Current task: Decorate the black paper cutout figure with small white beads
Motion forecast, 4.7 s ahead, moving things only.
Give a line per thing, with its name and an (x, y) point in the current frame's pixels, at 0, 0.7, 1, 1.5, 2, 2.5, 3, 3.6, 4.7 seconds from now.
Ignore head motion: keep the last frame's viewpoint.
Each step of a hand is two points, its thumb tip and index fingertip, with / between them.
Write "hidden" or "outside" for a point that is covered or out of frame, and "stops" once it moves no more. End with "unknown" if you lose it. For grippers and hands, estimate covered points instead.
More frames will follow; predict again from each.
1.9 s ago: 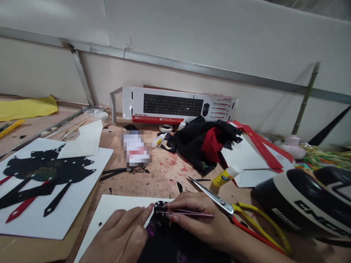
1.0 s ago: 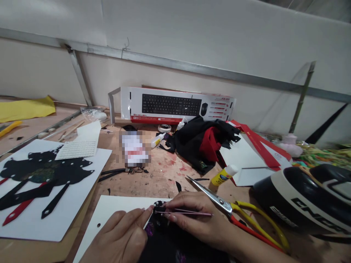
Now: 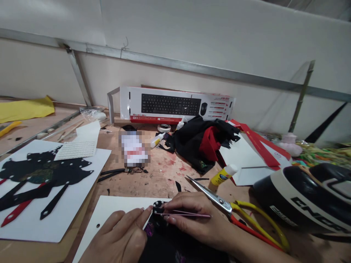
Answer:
left hand: (141, 241)/(152, 227) (149, 247)/(157, 221) (148, 245)/(154, 223) (149, 244)/(154, 222) (139, 232)/(157, 218) (147, 240)/(157, 221) (138, 238)/(155, 222) (144, 242)/(152, 225) (142, 239)/(153, 225)
right hand: (168, 219)/(161, 209) (167, 219)/(160, 211) (167, 219)/(160, 210) (169, 215)/(163, 206) (169, 211)/(163, 205) (169, 211)/(162, 207) (171, 209)/(164, 209) (170, 213)/(163, 210) (169, 212)/(162, 207)

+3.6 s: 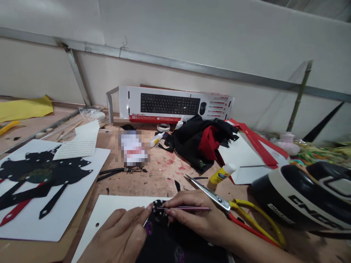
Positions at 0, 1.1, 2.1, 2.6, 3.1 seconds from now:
left hand: (144, 241)/(151, 224) (142, 237)/(152, 224) (142, 243)/(146, 233) (146, 248)/(147, 232) (144, 243)/(147, 233)

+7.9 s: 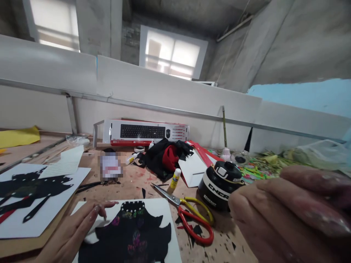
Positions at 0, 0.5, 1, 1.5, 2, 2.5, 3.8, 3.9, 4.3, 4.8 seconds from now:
pink tweezers: hidden hidden (199, 174) (169, 206) (158, 219) (160, 224) (154, 227) (154, 227) (154, 228) (155, 235)
left hand: (99, 211)/(104, 216) (100, 211)/(106, 211) (106, 207)/(110, 213) (108, 210)/(112, 215) (117, 225)/(120, 238) (118, 230)/(120, 243) (121, 237)/(126, 245) (121, 239)/(126, 246) (122, 258)/(127, 246) (122, 255)/(128, 243)

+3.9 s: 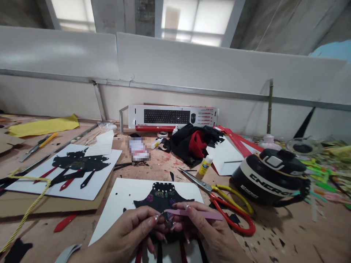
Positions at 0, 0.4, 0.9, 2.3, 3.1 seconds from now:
pink tweezers: (194, 213) (194, 214) (201, 223) (175, 232) (174, 229)
left hand: (161, 217)/(165, 224) (165, 234)/(166, 225) (165, 232)/(167, 222) (161, 214)/(161, 218) (161, 214)/(164, 219)
right hand: (185, 204)/(175, 205) (186, 204)/(174, 205) (189, 218)/(180, 209) (182, 251)/(167, 235) (183, 245)/(171, 229)

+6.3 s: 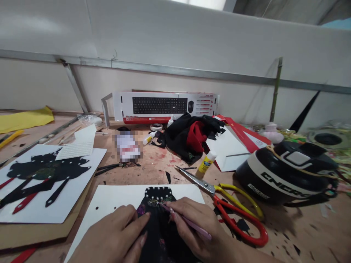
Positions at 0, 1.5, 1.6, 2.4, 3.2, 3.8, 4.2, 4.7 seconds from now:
pink tweezers: (186, 221) (187, 219) (186, 219) (187, 214) (188, 212) (188, 212) (190, 212) (190, 216)
left hand: (135, 230)/(151, 216) (147, 217)/(156, 208) (146, 219)/(155, 210) (145, 215)/(157, 209) (151, 217)/(159, 208) (152, 219)/(160, 208) (154, 221)/(159, 208) (147, 220)/(154, 213)
right hand: (175, 219)/(161, 206) (175, 217)/(162, 209) (175, 216)/(161, 208) (177, 211)/(164, 202) (179, 206)/(165, 203) (179, 207)/(166, 201) (180, 206)/(167, 204) (180, 211)/(167, 204)

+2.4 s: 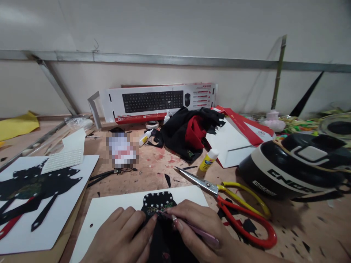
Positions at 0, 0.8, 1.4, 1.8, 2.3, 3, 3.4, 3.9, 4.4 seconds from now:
pink tweezers: (190, 228) (191, 225) (191, 226) (193, 225) (193, 230) (193, 234) (192, 234) (191, 230) (196, 219)
left hand: (144, 230)/(156, 220) (150, 232)/(159, 218) (151, 236)/(160, 219) (153, 237)/(159, 218) (145, 236)/(154, 225) (148, 234)/(157, 221) (148, 233)/(158, 219) (147, 234)/(157, 220) (145, 236)/(156, 222)
right hand: (179, 224)/(163, 216) (180, 220)/(165, 215) (181, 220)/(166, 214) (182, 220)/(167, 217) (182, 225)/(167, 218) (181, 229)/(166, 225) (180, 230)/(165, 223) (180, 228)/(164, 221) (183, 211)/(175, 206)

